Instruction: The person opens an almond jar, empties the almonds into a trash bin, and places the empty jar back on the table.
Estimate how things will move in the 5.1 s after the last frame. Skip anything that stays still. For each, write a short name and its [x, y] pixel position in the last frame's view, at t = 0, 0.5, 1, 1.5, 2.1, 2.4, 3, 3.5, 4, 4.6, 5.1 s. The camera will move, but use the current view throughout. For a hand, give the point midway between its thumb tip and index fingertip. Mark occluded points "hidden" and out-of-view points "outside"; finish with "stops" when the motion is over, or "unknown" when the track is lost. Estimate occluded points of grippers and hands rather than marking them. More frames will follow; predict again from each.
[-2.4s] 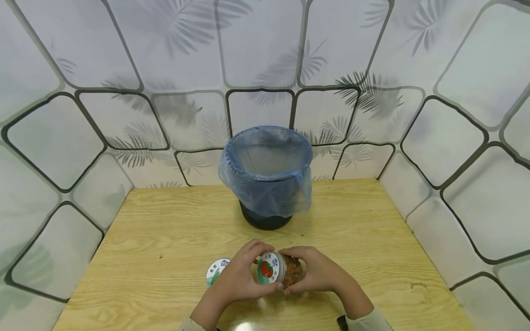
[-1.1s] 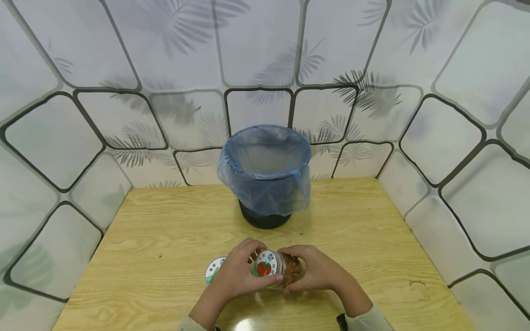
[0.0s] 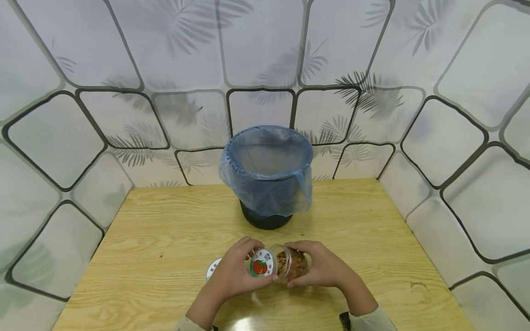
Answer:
left hand: [272, 263] [271, 265] [267, 262] [267, 264] [267, 262] [267, 258] [259, 240] [257, 226] [255, 208] [251, 190] [252, 180]
right hand: [284, 264] [287, 261] [291, 259] stops

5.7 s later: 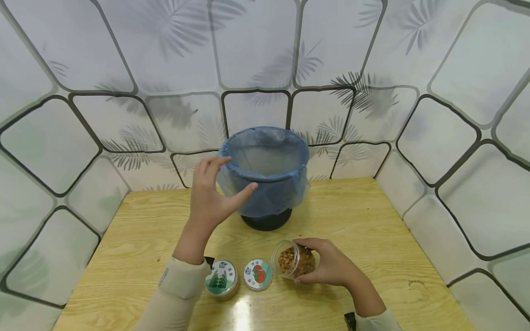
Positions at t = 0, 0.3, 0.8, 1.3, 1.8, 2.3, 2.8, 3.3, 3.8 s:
left hand: [244, 173] [246, 170] [256, 163] [259, 154] [267, 151] [270, 159] unknown

